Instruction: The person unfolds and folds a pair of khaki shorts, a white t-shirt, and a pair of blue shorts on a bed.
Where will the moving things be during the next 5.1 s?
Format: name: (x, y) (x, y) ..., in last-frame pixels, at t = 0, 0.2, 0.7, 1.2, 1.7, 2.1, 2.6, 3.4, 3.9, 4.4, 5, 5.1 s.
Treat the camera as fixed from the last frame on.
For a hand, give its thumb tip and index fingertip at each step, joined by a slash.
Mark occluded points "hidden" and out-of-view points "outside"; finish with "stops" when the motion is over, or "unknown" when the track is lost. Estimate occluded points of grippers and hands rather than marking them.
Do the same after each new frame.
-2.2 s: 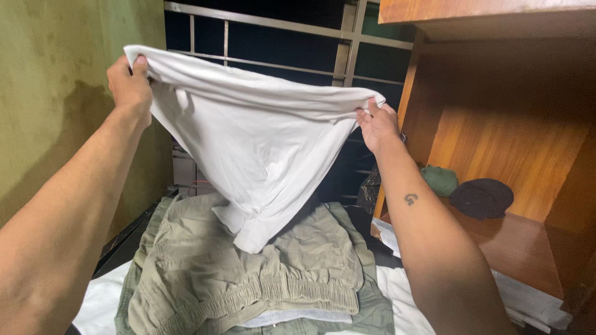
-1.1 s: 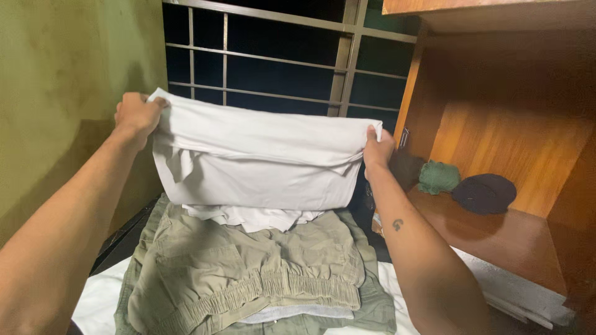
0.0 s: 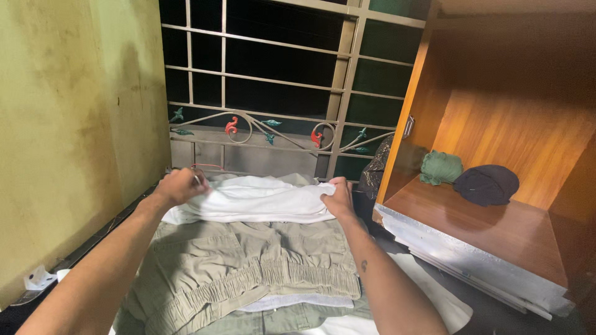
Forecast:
white t-shirt: (256, 200) (259, 199) (258, 198) (254, 186) (258, 184) (257, 183) (249, 175) (249, 189) (255, 199) (256, 197) (242, 196) (241, 197)
left hand: (208, 191)/(202, 186) (216, 215)/(213, 189) (208, 181)/(207, 175) (206, 150)/(191, 144) (201, 162)/(192, 140) (179, 138)/(171, 131) (169, 122)/(171, 120) (164, 154)/(173, 145) (191, 204)/(196, 197) (198, 199)/(186, 190) (145, 171)/(158, 157) (149, 167)/(160, 158)
right hand: (322, 197)/(332, 182) (306, 210)/(312, 198) (317, 191)/(317, 188) (310, 182)/(321, 176) (321, 177)/(330, 167) (320, 188)/(330, 165) (356, 165)/(352, 159) (346, 170)/(345, 161) (324, 213)/(319, 201) (334, 208)/(328, 193) stops

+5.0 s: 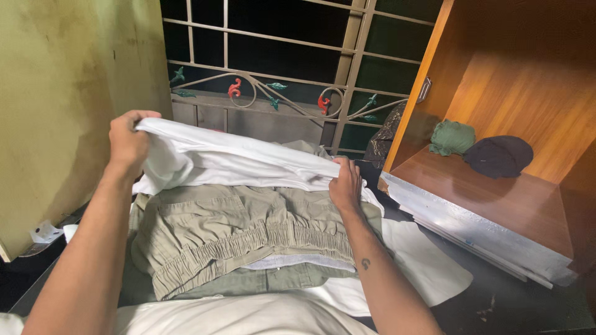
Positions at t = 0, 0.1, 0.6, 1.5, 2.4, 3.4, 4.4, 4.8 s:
white t-shirt: (244, 161) (243, 162) (249, 167) (253, 166) (253, 165) (248, 166) (250, 169) (253, 170)
left hand: (144, 132)/(157, 118) (148, 128)/(159, 118) (170, 181)/(163, 149) (178, 158)/(185, 141) (172, 159)/(179, 137) (161, 160)/(168, 134) (164, 166)/(177, 146) (168, 170)/(191, 148)
right hand: (339, 178)/(335, 161) (339, 177)/(334, 159) (325, 179)/(326, 166) (346, 175)/(349, 166) (342, 175)/(345, 163) (334, 173)/(337, 167) (332, 173)/(333, 166) (328, 172)/(331, 160)

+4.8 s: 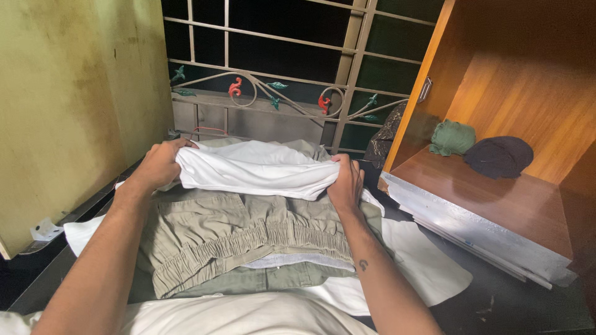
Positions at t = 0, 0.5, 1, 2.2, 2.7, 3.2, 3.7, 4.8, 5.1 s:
white t-shirt: (255, 169) (251, 170) (245, 168) (252, 148) (259, 107) (261, 104) (261, 160) (276, 127) (272, 164)
left hand: (171, 169)/(194, 147) (162, 162)/(175, 144) (160, 156)/(171, 135) (196, 124)/(202, 121) (179, 52)/(188, 59) (176, 67)/(181, 63) (197, 138)/(210, 128) (161, 105)/(176, 97) (129, 128)/(131, 127)
right hand: (331, 172)/(333, 161) (320, 178)/(331, 162) (327, 183)/(325, 164) (330, 147)/(317, 140) (370, 64)/(347, 74) (357, 52)/(339, 60) (310, 147)/(316, 138) (386, 133)/(383, 120) (407, 155)/(394, 149)

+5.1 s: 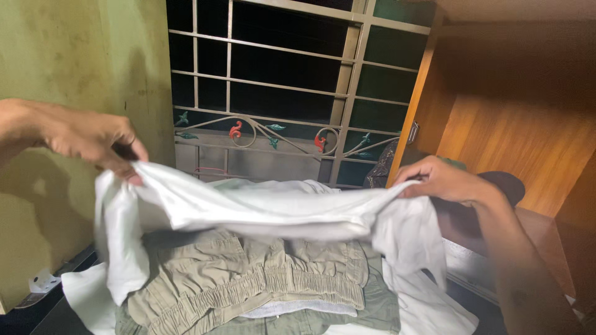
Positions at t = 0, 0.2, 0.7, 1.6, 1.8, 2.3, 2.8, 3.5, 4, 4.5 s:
white t-shirt: (270, 209) (263, 239) stops
left hand: (132, 183)/(133, 181) (143, 214)/(126, 218) (256, 190)/(252, 173) (260, 224)/(246, 211) (258, 224)/(246, 212) (259, 224)/(247, 214) (260, 223)/(248, 214) (355, 213)/(354, 210) (433, 232)/(440, 210) (435, 240)/(443, 217)
right hand: (400, 197)/(388, 191) (383, 215)/(377, 217) (296, 194)/(300, 194) (282, 224)/(291, 214) (282, 225)/(291, 214) (282, 226)/(292, 216) (282, 226)/(292, 215) (366, 206)/(360, 205) (463, 219)/(468, 218) (468, 210)/(485, 209)

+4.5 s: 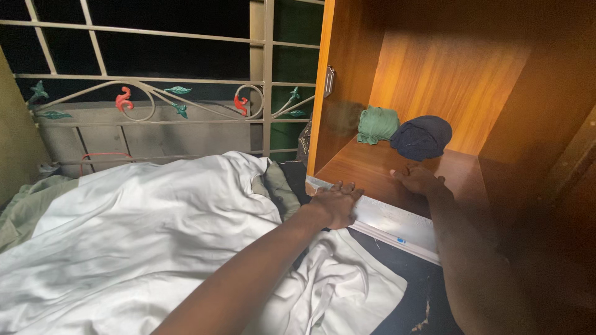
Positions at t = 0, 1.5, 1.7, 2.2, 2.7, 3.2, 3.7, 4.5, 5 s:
navy blue shorts: (421, 138) (405, 151) (396, 157) (384, 172) (384, 178) (321, 157) (306, 172) (255, 183) (135, 212)
left hand: (352, 220)/(361, 189) (355, 218)/(361, 194) (348, 192)/(351, 181) (362, 152)/(361, 161) (353, 147)/(359, 166) (297, 118)/(285, 125) (285, 127)/(275, 136) (220, 131)/(257, 149) (89, 162)/(141, 174)
right hand: (391, 173)/(410, 169) (372, 177)/(386, 182) (368, 180)/(382, 191) (413, 150)/(416, 170) (414, 163)/(398, 170) (364, 143)/(339, 135) (354, 175)/(332, 166) (304, 171)/(274, 167) (199, 187)/(156, 189)

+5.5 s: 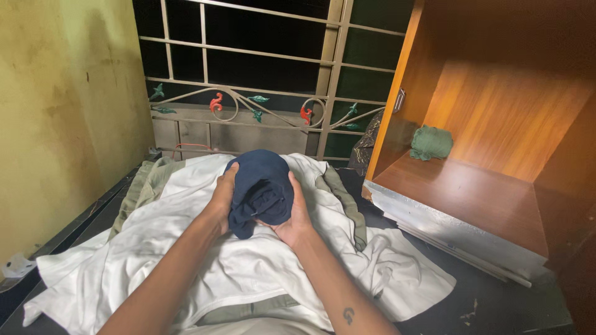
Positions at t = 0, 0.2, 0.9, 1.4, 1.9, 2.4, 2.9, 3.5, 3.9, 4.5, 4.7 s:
navy blue shorts: (260, 190) (260, 190) (241, 180) (243, 192) (253, 189) (254, 185) (253, 187) (242, 181) (241, 195) (248, 188) (244, 184)
left hand: (235, 162)/(245, 173) (234, 164)/(240, 173) (210, 160)/(198, 153) (216, 159)/(209, 141) (244, 175)/(232, 163) (230, 162)/(240, 172) (243, 166)/(237, 171) (234, 172)/(196, 158) (224, 186)/(219, 154) (235, 168)/(240, 159) (223, 160)/(237, 163)
right hand: (293, 174)/(264, 178) (288, 176)/(264, 179) (265, 189)/(290, 175) (260, 192)/(294, 177) (261, 188)/(288, 172) (286, 173)/(265, 174) (287, 177)/(258, 182) (265, 190)/(281, 172) (258, 197)/(278, 173) (273, 186)/(266, 176) (286, 178)/(262, 178)

